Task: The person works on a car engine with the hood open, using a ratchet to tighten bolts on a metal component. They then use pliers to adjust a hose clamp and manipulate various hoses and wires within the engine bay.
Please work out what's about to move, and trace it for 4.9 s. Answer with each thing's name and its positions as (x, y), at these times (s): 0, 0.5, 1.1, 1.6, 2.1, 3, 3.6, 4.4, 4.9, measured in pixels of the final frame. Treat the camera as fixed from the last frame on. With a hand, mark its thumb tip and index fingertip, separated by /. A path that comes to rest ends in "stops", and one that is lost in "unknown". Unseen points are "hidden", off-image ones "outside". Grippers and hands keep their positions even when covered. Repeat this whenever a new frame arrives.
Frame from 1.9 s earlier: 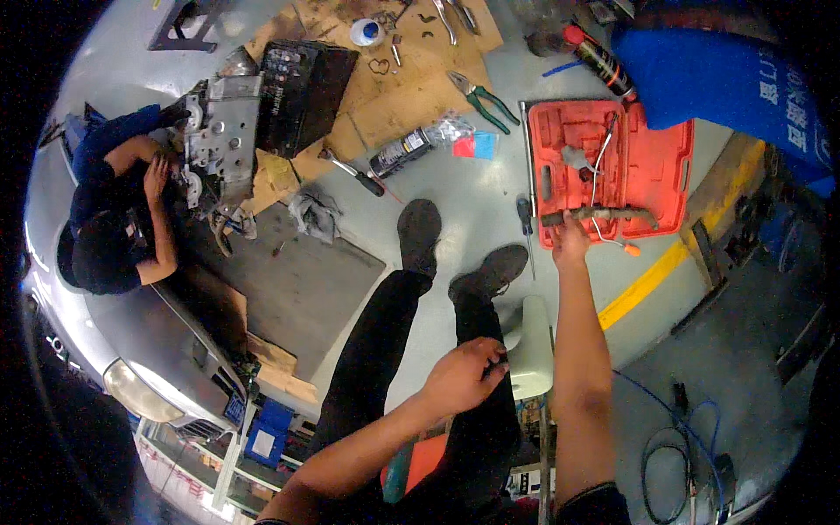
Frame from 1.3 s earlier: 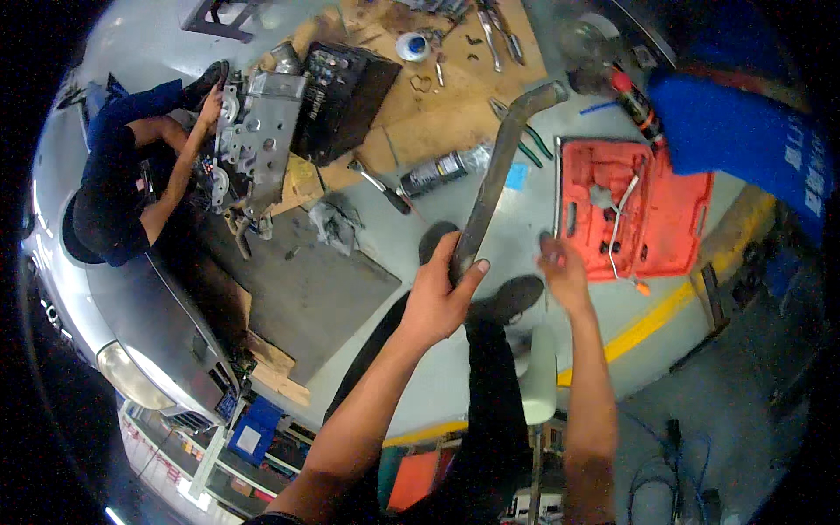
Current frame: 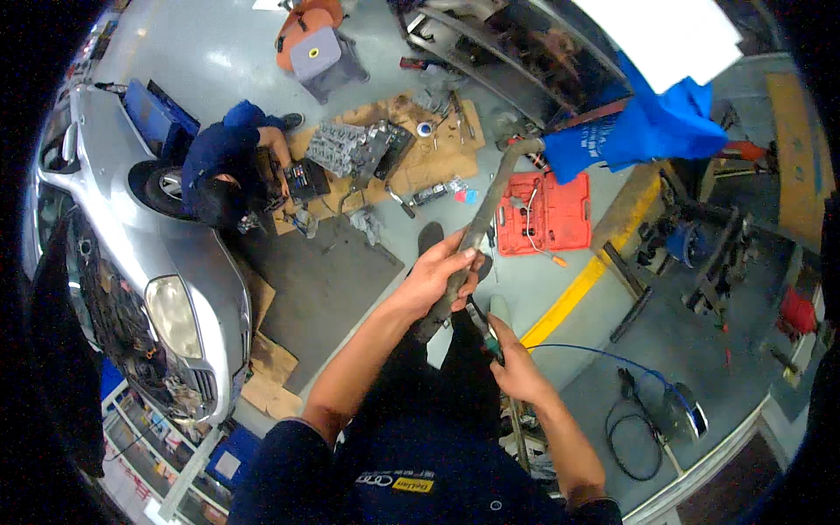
worn gray-brown bent rubber hose: (487, 213) (524, 274) (506, 260) (500, 243) (479, 211) hidden hidden hidden hidden
green-handled pliers: (486, 331) (469, 394) (451, 378) (445, 364) (485, 373) (331, 418) (251, 451) (179, 434) (148, 366)
left hand: (473, 253)/(481, 235) (513, 310)/(524, 268) (493, 299)/(503, 263) (490, 270)/(501, 259) (475, 213)/(469, 206) (370, 421)/(363, 390) (256, 453)/(253, 439) (179, 427)/(181, 424) (145, 353)/(150, 349)
right hand: (496, 361)/(492, 319) (478, 406)/(479, 356) (464, 399)/(471, 355) (453, 384)/(464, 354) (473, 392)/(486, 371) (365, 420)/(353, 404) (279, 448)/(275, 437) (196, 430)/(196, 423) (162, 368)/(162, 368)

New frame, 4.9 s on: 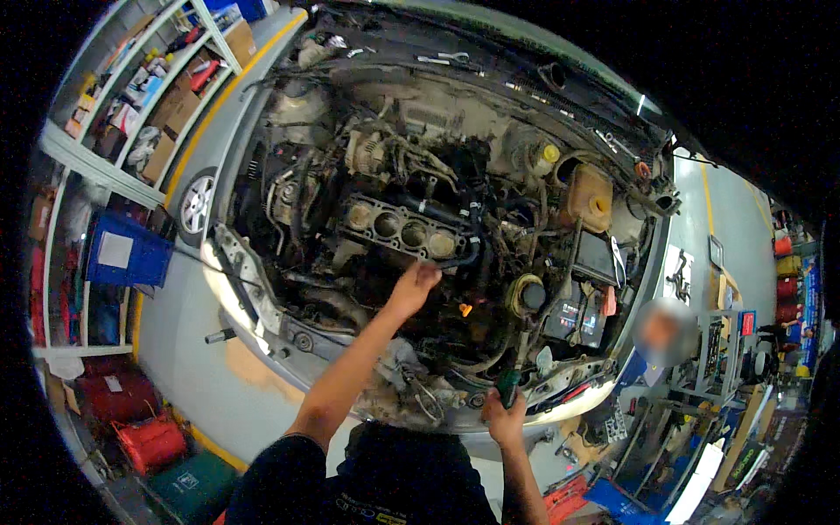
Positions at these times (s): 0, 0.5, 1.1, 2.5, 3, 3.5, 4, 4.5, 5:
green-handled pliers: (511, 381) (530, 353) (564, 328) (540, 513) (535, 507) (549, 502) (550, 498) (524, 483) (571, 378)
black branched coolant hose with clamps: (472, 230) (464, 239) (457, 233) (433, 461) (438, 464) (482, 490) (501, 498) (465, 508) outside
left hand: (437, 275)/(430, 269) (460, 184)/(443, 195) (470, 235)/(476, 226) (523, 470)/(511, 453) (521, 459)/(508, 439) (528, 460)/(510, 445) (529, 460)/(516, 452) (497, 451)/(476, 444) (337, 498)/(331, 449)
right hand: (490, 392)/(494, 394) (507, 375)/(516, 366) (546, 347)/(551, 342) (520, 495)/(538, 475) (511, 490)/(538, 455) (506, 490)/(536, 446) (504, 493)/(521, 452) (500, 492)/(492, 461) (538, 378)/(548, 370)

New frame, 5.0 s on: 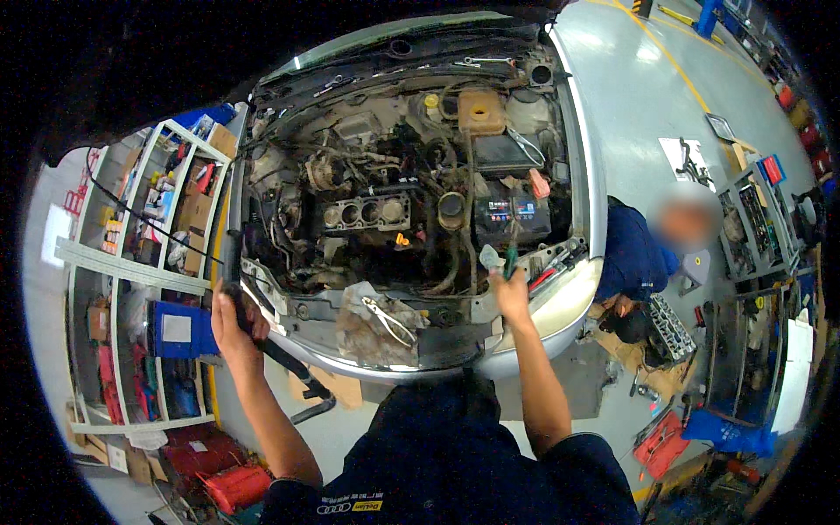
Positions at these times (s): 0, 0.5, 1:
green-handled pliers: (511, 255) (526, 230) (507, 219)
black branched coolant hose with clamps: (262, 341) (251, 295) (356, 223)
left hand: (222, 291)/(233, 275) (215, 249)/(203, 228) (328, 177)/(328, 174)
right hand: (494, 274)/(511, 267) (518, 258)/(549, 239) (412, 234)/(418, 235)

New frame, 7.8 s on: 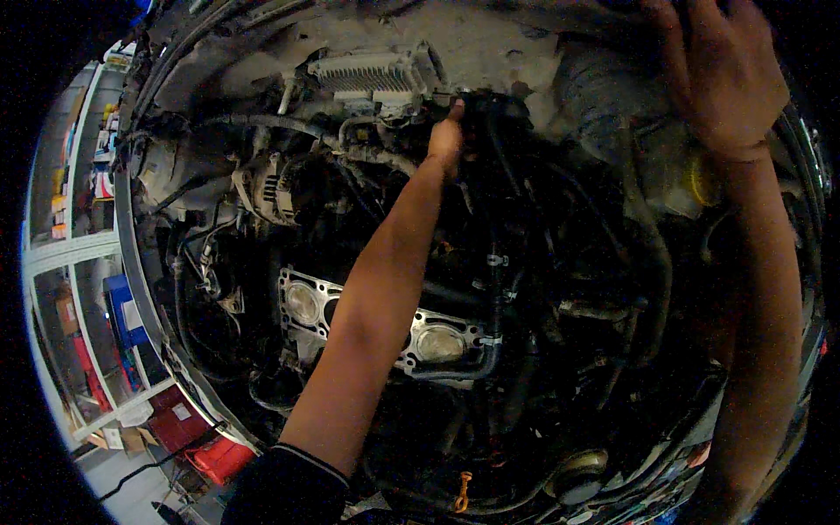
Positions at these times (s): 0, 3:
black branched coolant hose with clamps: (496, 269) (472, 292)

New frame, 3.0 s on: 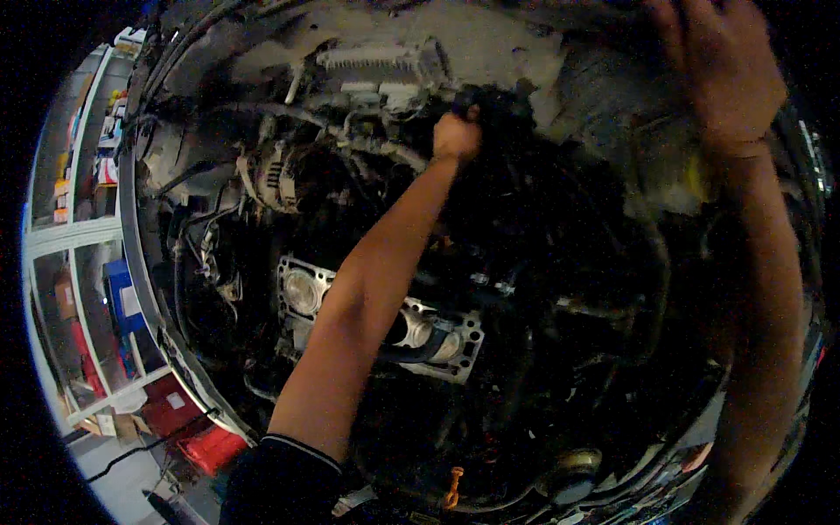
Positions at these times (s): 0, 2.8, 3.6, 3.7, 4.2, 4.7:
red-handled hose clamp pliers: hidden hidden hidden outside outside (587, 505)
left hand: (484, 103)/(468, 123) (482, 108)/(461, 122) (393, 501)/(381, 471) (393, 510)/(384, 485) outside outside
right hand: outside outside (603, 356)/(710, 270) (491, 507)/(545, 507) (605, 518)/(613, 519) (620, 479)/(627, 480)

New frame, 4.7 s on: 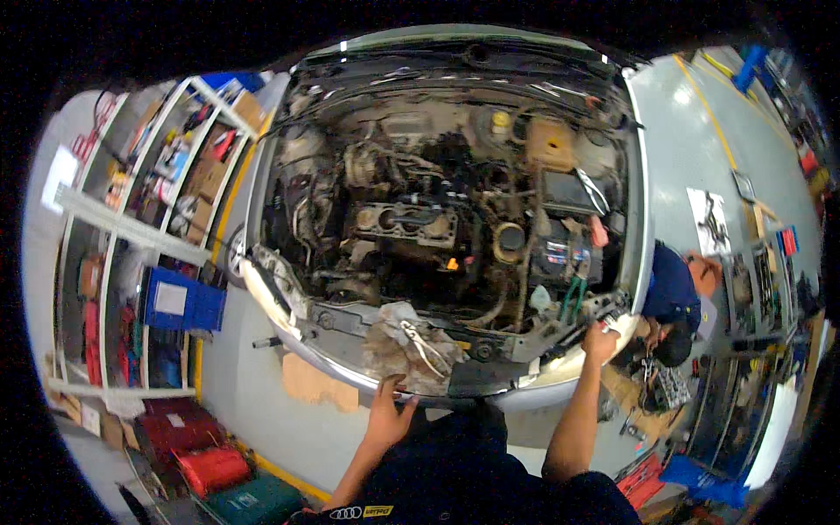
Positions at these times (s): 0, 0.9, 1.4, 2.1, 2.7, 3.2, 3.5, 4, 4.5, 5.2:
red-handled hose clamp pliers: (577, 336) (487, 262) (469, 149) (472, 154) (465, 150) (457, 147) (469, 155) (473, 152) (478, 151) (483, 152)
left hand: (415, 399)/(403, 377) (393, 212)/(385, 206) (396, 203)/(387, 195) stops
right hand: (599, 322)/(611, 333) (493, 283)/(498, 282) (474, 159)/(479, 161) (474, 157)/(479, 156) (465, 154)/(471, 156) (458, 155)/(463, 158) (469, 156)/(478, 159) (473, 151)/(479, 154) (477, 150)/(483, 153) (481, 153)/(490, 152)

